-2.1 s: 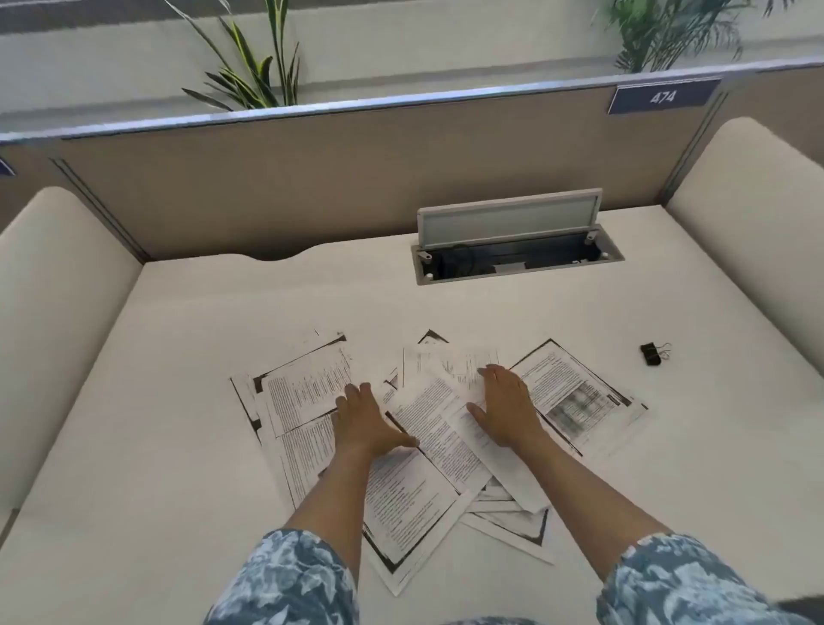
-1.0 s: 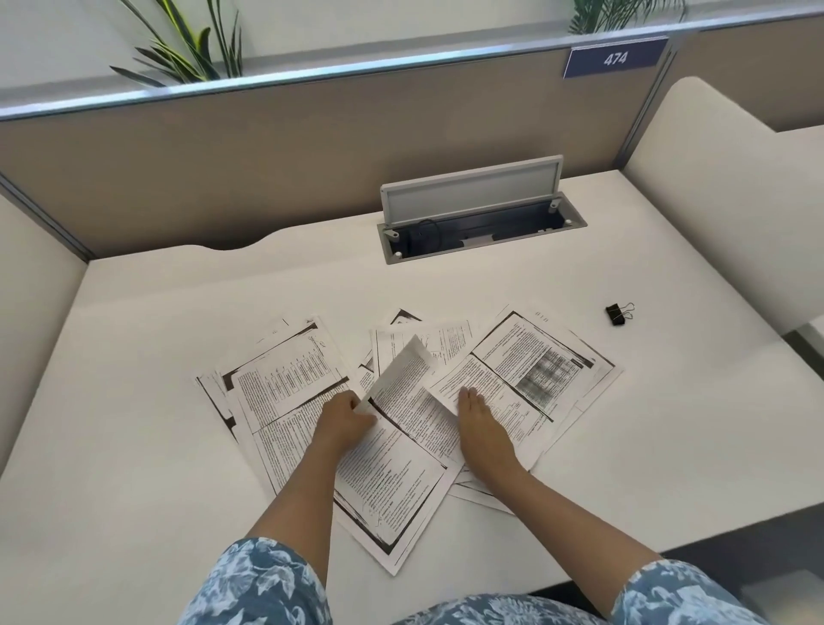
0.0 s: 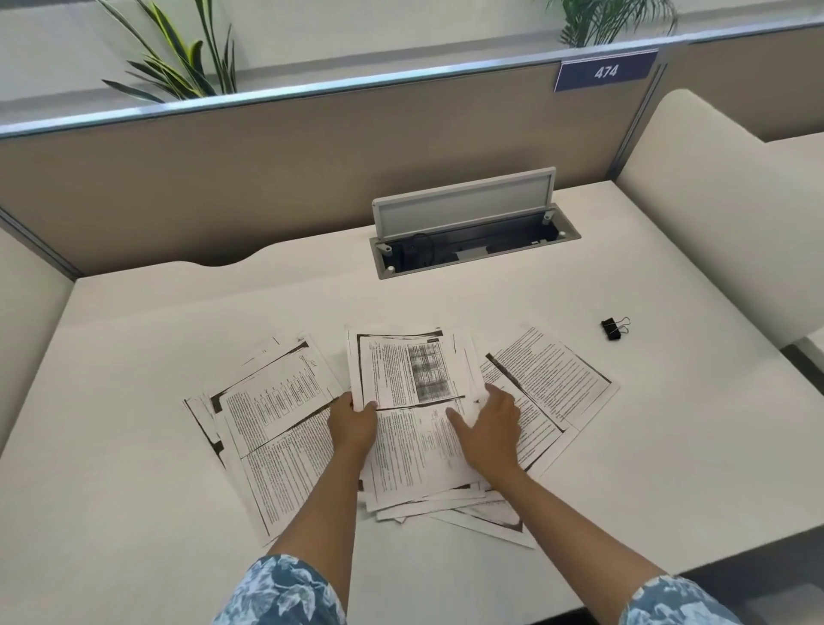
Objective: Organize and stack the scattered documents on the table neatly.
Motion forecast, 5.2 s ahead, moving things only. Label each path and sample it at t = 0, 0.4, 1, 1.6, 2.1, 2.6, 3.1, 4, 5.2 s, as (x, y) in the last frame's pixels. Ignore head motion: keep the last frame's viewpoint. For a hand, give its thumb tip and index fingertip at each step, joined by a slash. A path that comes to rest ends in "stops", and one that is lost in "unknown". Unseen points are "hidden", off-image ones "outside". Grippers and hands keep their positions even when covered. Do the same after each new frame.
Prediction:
stack of printed documents: (415, 415) (425, 413) (446, 391) (418, 395) (358, 407) (332, 421) (330, 385) (314, 325) (334, 337)
printed paper sheets: (281, 432) (281, 432) (290, 423) (280, 433) (273, 455) hidden hidden hidden hidden
left hand: (371, 402)/(364, 393) (381, 405)/(379, 393) (302, 422)/(225, 448) (287, 437)/(243, 449) (277, 445)/(284, 431) (302, 435)/(303, 428) (298, 406)/(308, 403) (297, 355)/(285, 348) (315, 332)/(293, 321)
right hand: (449, 410)/(487, 388) (458, 390)/(478, 382) (489, 378)/(488, 372) (464, 387)/(457, 381) (399, 378)/(397, 375) (360, 391)/(372, 380) (354, 381)/(360, 371) (378, 322)/(379, 322) (363, 326)/(386, 304)

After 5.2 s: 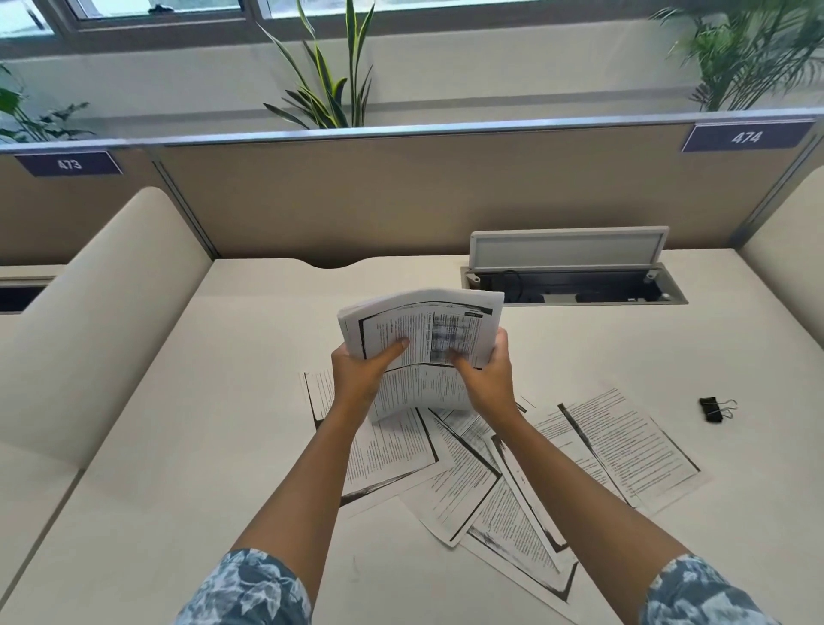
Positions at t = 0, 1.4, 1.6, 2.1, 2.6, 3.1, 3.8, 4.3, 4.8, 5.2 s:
stack of printed documents: (421, 352) (374, 425) (368, 429) (374, 428) (395, 409) (445, 357) (461, 371) (443, 347) (414, 337) (401, 337)
printed paper sheets: (603, 457) (603, 457) (603, 457) (603, 457) (603, 457) (603, 457) (603, 457) (603, 457) (589, 467) (587, 465)
left hand: (406, 343)/(388, 329) (342, 413)/(329, 421) (331, 418)/(327, 420) (336, 415)/(336, 412) (370, 381)/(350, 378) (419, 351)/(414, 341) (440, 395)/(430, 377) (426, 376)/(417, 372) (409, 363)/(392, 363) (397, 362)/(379, 362)
right hand: (449, 348)/(474, 332) (414, 406)/(421, 391) (406, 410)/(417, 395) (403, 410)/(413, 404) (439, 405)/(436, 385) (483, 369)/(486, 356) (470, 413)/(489, 394) (540, 411)/(575, 411) (588, 469)/(677, 498) (621, 477)/(674, 489)

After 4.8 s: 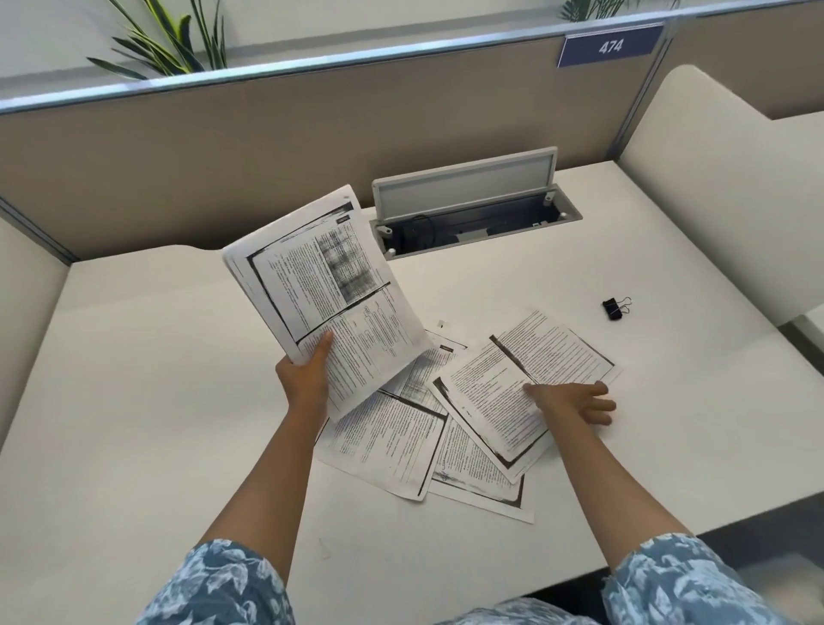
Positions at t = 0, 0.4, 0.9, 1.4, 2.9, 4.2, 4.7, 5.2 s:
stack of printed documents: (331, 304) (318, 307) (291, 311) (278, 320) (320, 393) (344, 409) (348, 406) (352, 409)
printed paper sheets: (521, 387) (520, 386) (421, 389) (393, 421) (460, 278) hidden hidden hidden
printed paper sheet: (476, 466) (476, 466) (476, 466) (476, 466) (476, 466) (476, 466) (482, 413) (465, 403)
left hand: (332, 332)/(315, 336) (319, 334)/(300, 338) (296, 342)/(279, 352) (285, 351)/(261, 367) (301, 408)/(289, 410) (320, 428)/(306, 421) stops
right hand: (521, 389)/(596, 393) (549, 388)/(593, 386) (473, 374)/(483, 372) (434, 404)/(465, 392) (519, 272)/(518, 290) (408, 362)/(425, 348) (476, 383)/(545, 380) (516, 359)/(531, 353)

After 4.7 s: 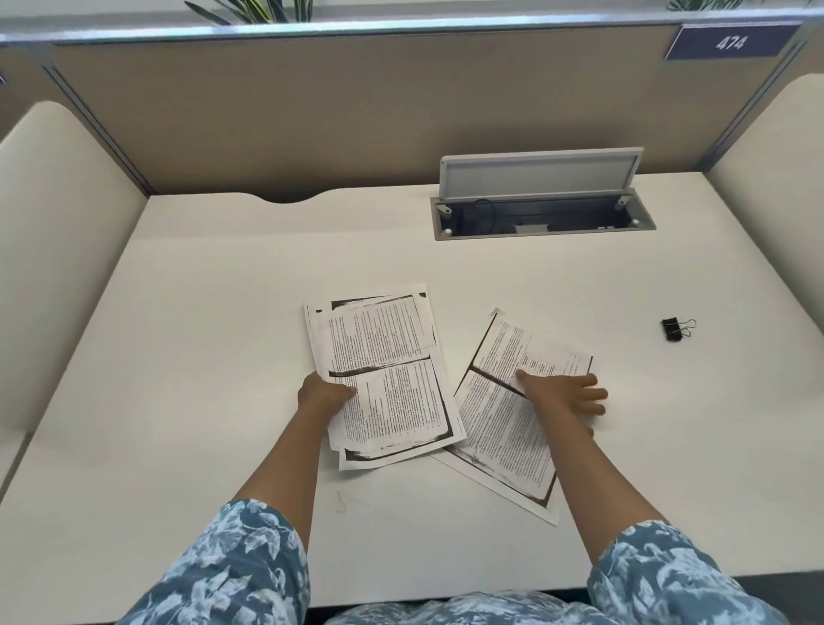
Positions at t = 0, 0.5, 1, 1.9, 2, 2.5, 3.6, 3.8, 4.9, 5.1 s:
stack of printed documents: (382, 375) (386, 378) (390, 380) (396, 377) (397, 377) (393, 380) (402, 346) (408, 331) (409, 292) (411, 290)
printed paper sheet: (518, 406) (503, 393) (521, 294) hidden hidden hidden hidden hidden hidden hidden
left hand: (353, 389)/(335, 382) (356, 390)/(340, 379) (352, 390)/(344, 379) (342, 360)/(338, 377) (351, 364)/(344, 378) (362, 367)/(354, 369) (383, 339)/(377, 329) (391, 326)/(383, 316) (367, 228)/(367, 250) (356, 218)/(353, 267)
right hand: (513, 377)/(586, 388) (559, 361)/(576, 358) (609, 276)/(604, 278) (433, 341)/(461, 325) (426, 349)/(460, 331) (406, 367)/(443, 329) (437, 346)/(463, 319) (436, 320)/(438, 311) (444, 228)/(475, 211) (439, 230)/(471, 215)

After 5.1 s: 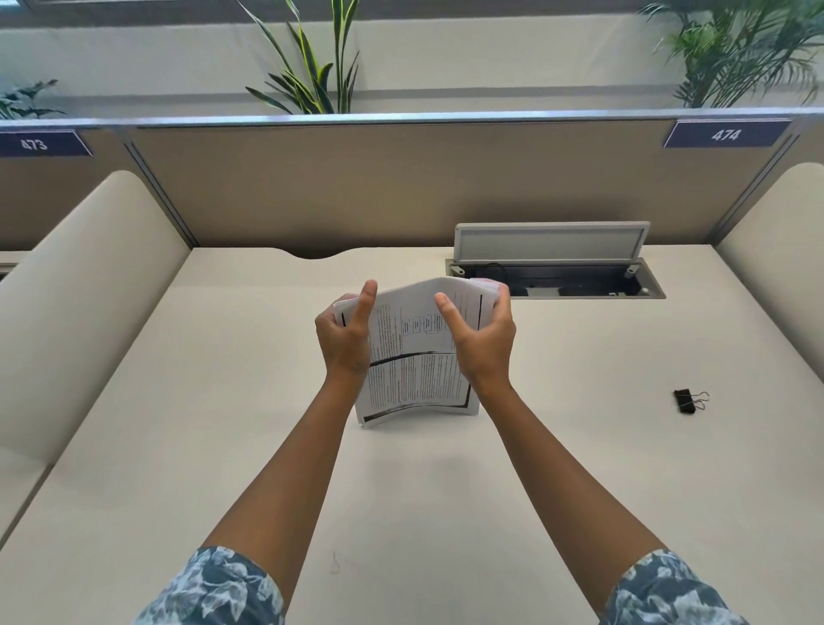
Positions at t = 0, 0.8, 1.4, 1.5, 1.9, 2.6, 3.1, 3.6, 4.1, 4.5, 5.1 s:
stack of printed documents: (416, 350) (418, 351) (425, 350) (424, 356) (427, 361) (432, 361) (428, 362) (437, 357) (435, 354) (437, 397) (453, 431)
left hand: (369, 283)/(364, 327) (400, 326)/(388, 319) (405, 337)/(393, 327) (408, 343)/(395, 334) (414, 356)/(400, 345) (421, 372)/(406, 356) (419, 379)/(404, 365) (426, 376)/(414, 357) (425, 382)/(409, 368) (427, 400)/(414, 406) (419, 394)/(418, 400)
right hand: (443, 297)/(474, 285) (442, 344)/(451, 332) (447, 350)/(457, 334) (446, 357)/(456, 341) (447, 369)/(459, 349) (449, 373)/(461, 354) (450, 375)/(458, 358) (461, 370)/(467, 354) (462, 376)/(466, 364) (469, 398)/(477, 395) (484, 432)/(497, 436)

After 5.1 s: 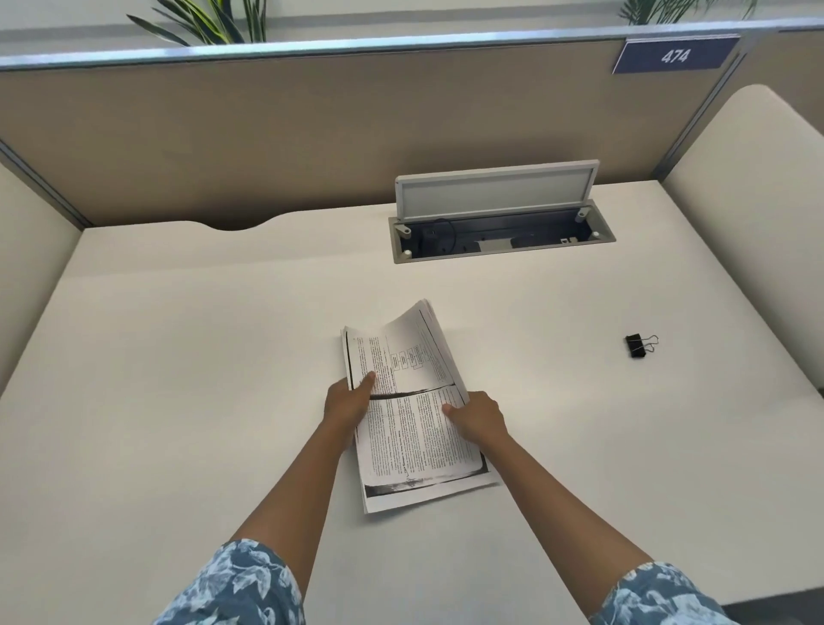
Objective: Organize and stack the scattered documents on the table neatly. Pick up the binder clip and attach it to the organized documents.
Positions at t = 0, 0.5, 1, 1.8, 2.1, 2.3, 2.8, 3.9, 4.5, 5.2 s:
black binder clip: (636, 345) (636, 345) (636, 345) (600, 345) (540, 343) (477, 346) (424, 381) (415, 392) stops
left hand: (371, 374)/(371, 378) (362, 371)/(366, 371) (363, 371)/(366, 372) (363, 372)/(368, 373) (366, 372)/(372, 374) (365, 373)/(371, 376) (364, 372)/(371, 376) (352, 336)/(359, 342) (352, 338)/(358, 340) (360, 337)/(367, 333)
right hand: (443, 404)/(457, 404) (449, 392)/(467, 409) (578, 347)/(604, 336) (614, 345)/(611, 349) (546, 335)/(544, 341) (477, 344)/(481, 348) (433, 382)/(425, 381) (422, 384)/(417, 387) (412, 390)/(423, 377) (416, 389)/(422, 377)

